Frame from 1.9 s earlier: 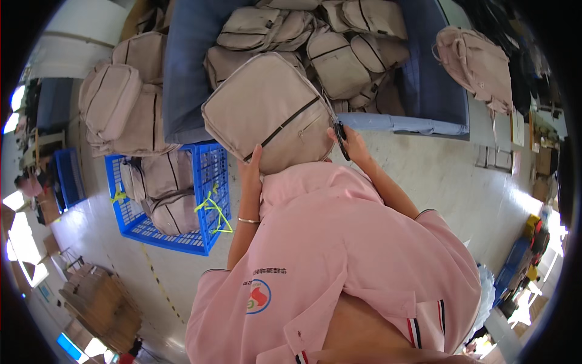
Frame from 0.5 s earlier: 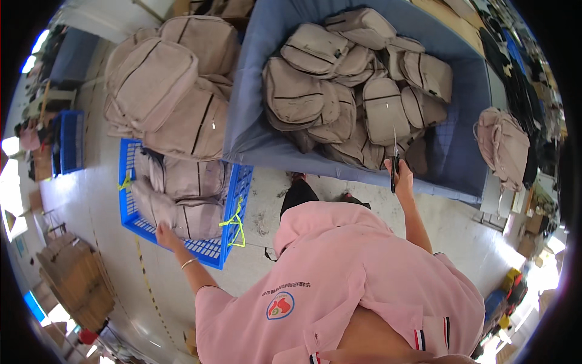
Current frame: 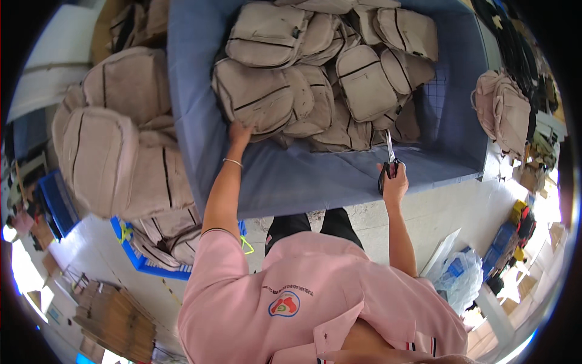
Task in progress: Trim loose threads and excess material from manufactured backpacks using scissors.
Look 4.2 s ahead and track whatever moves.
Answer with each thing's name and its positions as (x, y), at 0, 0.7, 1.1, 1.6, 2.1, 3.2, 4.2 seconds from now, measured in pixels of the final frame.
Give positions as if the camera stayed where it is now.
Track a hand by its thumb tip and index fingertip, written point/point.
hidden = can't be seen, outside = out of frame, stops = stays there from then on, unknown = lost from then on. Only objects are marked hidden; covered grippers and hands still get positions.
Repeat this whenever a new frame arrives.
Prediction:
black-handled scissors: (390, 162) (391, 172) (396, 162) (425, 229) (424, 239) (377, 228) (372, 236)
beige backpack: (254, 96) (250, 91) (271, 96) (374, 211) (412, 248) (338, 204) (333, 195)
left hand: (255, 124)/(242, 120) (245, 114)/(238, 114) (248, 105)/(241, 103) (316, 270)/(311, 253) (353, 284)/(354, 279) (288, 226)/(288, 218) (287, 235)/(284, 230)
right hand: (381, 166)/(393, 171) (379, 172)/(394, 177) (384, 165)/(393, 173) (426, 228)/(416, 221) (431, 240)/(426, 223) (368, 238)/(376, 232) (363, 246)/(373, 242)

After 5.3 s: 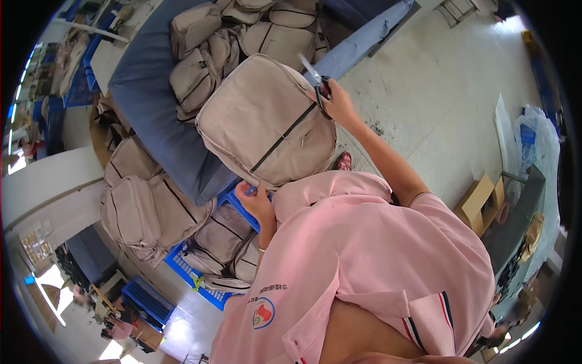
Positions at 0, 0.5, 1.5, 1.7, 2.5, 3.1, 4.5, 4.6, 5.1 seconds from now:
black-handled scissors: (319, 84) (322, 78) (331, 117) (330, 114) (325, 109) (319, 110) (357, 103) (353, 97) (300, 110)
beige backpack: (266, 121) (263, 121) (262, 121) (262, 119) (262, 119) (261, 119) (202, 139) (184, 157) (241, 140)
left hand: (262, 180)/(249, 180) (247, 162)/(241, 165) (232, 159)/(232, 158) (233, 160)/(232, 158) (233, 161)/(234, 158) (234, 162)/(234, 159) (171, 197)/(169, 195) (148, 192)/(146, 190) (236, 94)/(236, 91)
right hand: (312, 93)/(326, 94) (305, 93)/(314, 87) (321, 129)/(342, 121) (319, 128)/(341, 121) (315, 121)/(337, 115) (310, 119)/(331, 121) (347, 98)/(350, 114) (344, 95)/(349, 110) (296, 124)/(312, 113)

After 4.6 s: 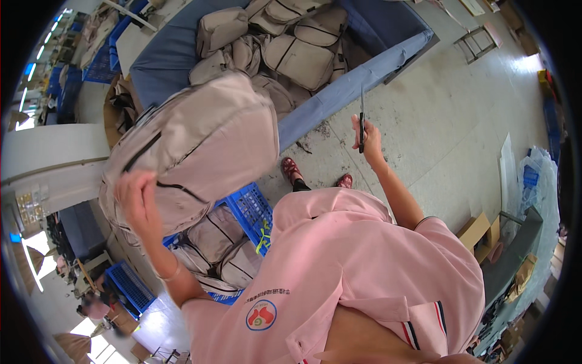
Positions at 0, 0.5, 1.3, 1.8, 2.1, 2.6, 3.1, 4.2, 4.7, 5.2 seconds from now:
black-handled scissors: (362, 122) (310, 126) (301, 128) (300, 132) (302, 134) (299, 132) (319, 132) (360, 149) (334, 107) (337, 122)
beige backpack: (195, 150) (250, 145) (249, 143) (252, 143) (251, 143) (252, 144) (255, 143) (285, 129) (280, 128) (277, 129)
left hand: (156, 175)/(154, 173) (252, 101)/(253, 99) (258, 103)/(258, 101) (267, 107)/(270, 100) (264, 108)/(268, 101) (256, 107)/(256, 98) (221, 97)/(226, 98) (324, 183)/(332, 169) (326, 171)/(325, 159) (317, 115)/(311, 111)
right hand: (353, 118)/(357, 134) (304, 139)/(321, 131) (303, 142)/(317, 134) (294, 145)/(315, 136) (298, 146)/(316, 140) (297, 141)/(311, 136) (304, 140)/(322, 145) (351, 153)/(362, 158) (321, 116)/(328, 115) (326, 131)/(337, 135)

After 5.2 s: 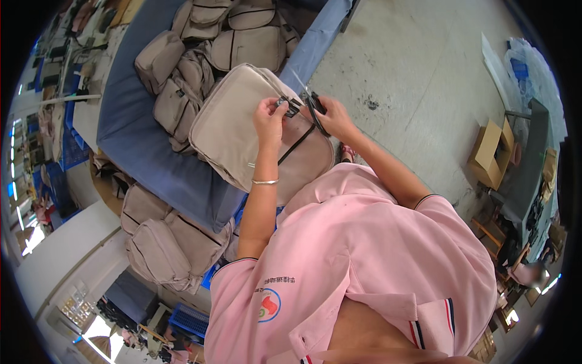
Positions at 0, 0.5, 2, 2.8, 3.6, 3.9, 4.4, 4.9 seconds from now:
black-handled scissors: (310, 100) (306, 116) (302, 105) (304, 111) (223, 125) (236, 121) (269, 130) (263, 137)
beige backpack: (255, 135) (253, 135) (253, 133) (242, 159) (220, 177) (230, 176) stops
left hand: (287, 103)/(280, 101) (286, 105)/(279, 103) (267, 143)/(262, 141) (246, 219)/(256, 227) (161, 175)/(159, 174) (212, 136)/(212, 132) (219, 141)/(220, 136) (220, 142)/(221, 137)
right hand: (303, 114)/(316, 112) (303, 131)/(323, 126) (293, 112)/(315, 113) (292, 114)/(306, 121) (230, 143)/(232, 130) (239, 136)/(245, 124) (270, 143)/(278, 126) (267, 155)/(279, 127)

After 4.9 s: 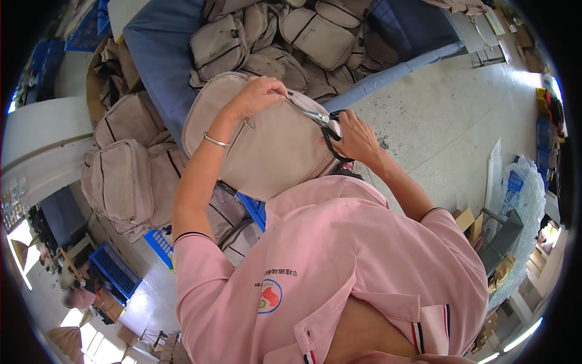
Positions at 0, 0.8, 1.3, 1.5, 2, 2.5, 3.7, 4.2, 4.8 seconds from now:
black-handled scissors: (325, 122) (320, 122) (317, 120) (318, 117) (330, 108) (334, 110) (365, 64) (364, 69) (357, 60)
beige backpack: (262, 139) (262, 139) (262, 139) (263, 139) (259, 135) (269, 154) (208, 223) hidden hidden
beige backpack: (263, 66) (263, 66) (263, 66) (263, 66) (263, 66) (263, 66) (263, 66) (252, 87) (271, 62)
left hand: (281, 100)/(283, 96) (278, 99)/(283, 92) (280, 100)/(286, 91) (282, 100)/(289, 83) (247, 152)/(223, 155) (271, 195)/(268, 190) (228, 106)/(223, 107) (244, 120)/(246, 127) (241, 94)/(237, 93)
right hand: (320, 140)/(342, 121) (320, 136)/(337, 126) (318, 133)/(332, 124) (316, 130)/(332, 119) (326, 120)/(336, 116) (323, 120)/(335, 119) (361, 75)/(374, 72) (358, 74)/(369, 70) (353, 69)/(363, 66)

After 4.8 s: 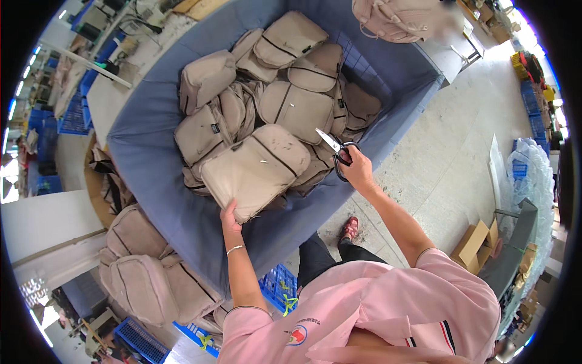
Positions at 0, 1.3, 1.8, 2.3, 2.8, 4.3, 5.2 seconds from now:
black-handled scissors: (338, 150) (407, 193) (417, 209) (409, 216) (403, 218) (411, 188) (355, 166)
beige backpack: (255, 171) (437, 258) (457, 231) (458, 230) (450, 225) (444, 226) (371, 291)
left hand: (234, 200)/(231, 196) (337, 262)/(331, 251) (383, 237)/(384, 235) (388, 236)/(389, 233) (386, 236)/(388, 235) (387, 240)/(388, 239) (245, 263)/(246, 268)
right hand: (336, 162)/(346, 155) (401, 194)/(402, 197) (413, 213)/(408, 214) (403, 226)/(408, 228) (398, 224)/(403, 229) (405, 191)/(409, 201) (354, 185)/(363, 176)

